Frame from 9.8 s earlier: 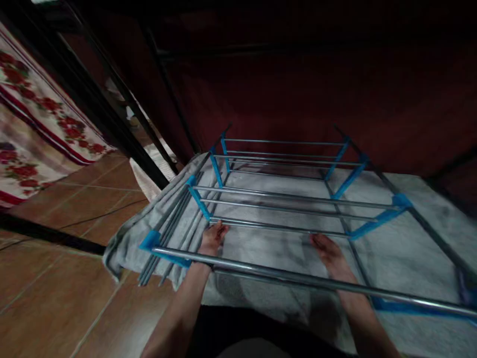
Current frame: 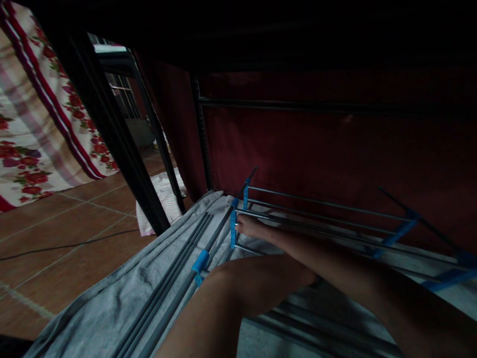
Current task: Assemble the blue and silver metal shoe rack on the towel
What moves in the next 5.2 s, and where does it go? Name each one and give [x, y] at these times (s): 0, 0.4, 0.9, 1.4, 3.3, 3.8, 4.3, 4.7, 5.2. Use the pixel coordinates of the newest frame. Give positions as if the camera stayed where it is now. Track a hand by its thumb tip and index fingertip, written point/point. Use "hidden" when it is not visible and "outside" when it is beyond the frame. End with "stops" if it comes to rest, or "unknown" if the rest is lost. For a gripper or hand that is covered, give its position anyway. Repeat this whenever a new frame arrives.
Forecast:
blue and silver metal shoe rack: [328, 268] [328, 268] [328, 268] [328, 268] [328, 268] [316, 299] [319, 302] [322, 304] [319, 300]
silver metal rod: [320, 231] [319, 231] [317, 231] [302, 223] [336, 250] stops
right hand: [237, 228]/[238, 231] [245, 230]/[245, 230] [246, 229]/[249, 236] [351, 245]/[337, 241] outside outside unknown

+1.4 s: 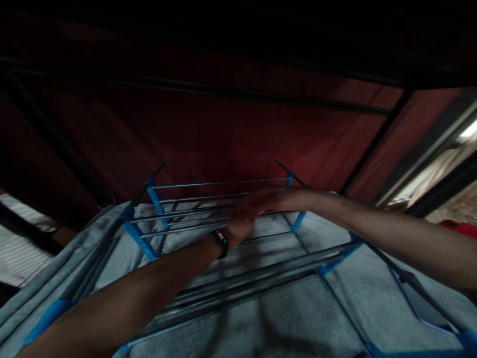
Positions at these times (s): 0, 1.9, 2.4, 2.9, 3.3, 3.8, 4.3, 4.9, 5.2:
blue and silver metal shoe rack: [238, 261] [238, 261] [241, 270] [244, 270] [247, 269] [245, 267] [243, 270] [242, 272] [243, 275]
silver metal rod: [220, 209] [237, 222] stops
right hand: [245, 214]/[238, 215] outside [331, 297]/[330, 280] unknown

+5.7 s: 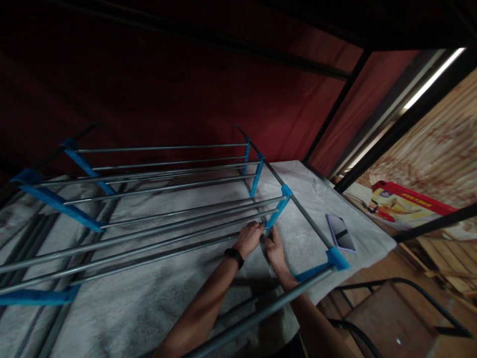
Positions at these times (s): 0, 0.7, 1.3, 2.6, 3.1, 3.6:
blue and silver metal shoe rack: [194, 231] [196, 224] [190, 223] [191, 231] [181, 231] [180, 231]
left hand: [259, 232]/[265, 229] [226, 243]/[230, 240] [179, 255]/[186, 250] [209, 291]/[217, 278] [262, 295]/[268, 288] [264, 297]/[274, 289]
right hand: [267, 240]/[268, 224] [238, 248]/[231, 233] [196, 278]/[186, 259] [243, 307]/[233, 294] [299, 293]/[296, 274] [298, 288]/[290, 276]

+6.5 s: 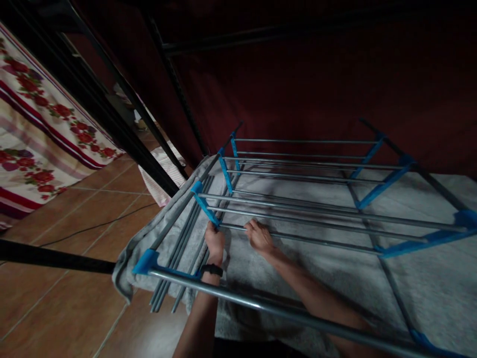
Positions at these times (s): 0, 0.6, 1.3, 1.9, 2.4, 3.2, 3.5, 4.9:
blue and silver metal shoe rack: [298, 209] [300, 210] [301, 211] [289, 209] [289, 210] [293, 212] [294, 211] [286, 211]
silver metal rod: [294, 238] [297, 238] [298, 238] [286, 234] [287, 234] [296, 237] [297, 237] [285, 233]

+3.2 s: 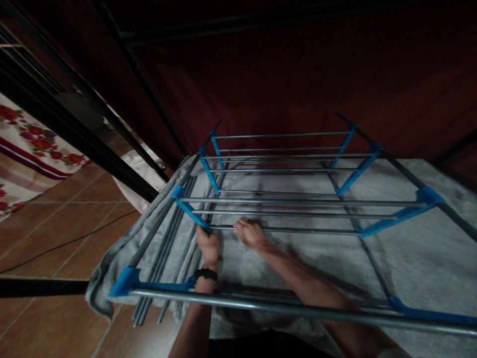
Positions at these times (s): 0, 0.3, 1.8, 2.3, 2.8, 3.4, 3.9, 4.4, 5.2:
blue and silver metal shoe rack: [277, 206] [278, 205] [271, 205] [268, 202] [266, 201] [267, 202] [268, 205] stops
silver metal rod: [282, 230] [283, 230] [272, 227] [272, 227] [273, 228] [268, 225] stops
left hand: [212, 236]/[208, 225] [212, 235]/[207, 225] [212, 232]/[205, 227] [216, 232]/[200, 220] [267, 230]/[272, 223] [328, 230]/[332, 232] stops
right hand: [235, 232]/[235, 231] [234, 231]/[235, 231] [231, 230]/[234, 229] [236, 229]/[234, 228] [272, 239]/[267, 235] [360, 246]/[359, 229] [361, 245]/[357, 228] stops

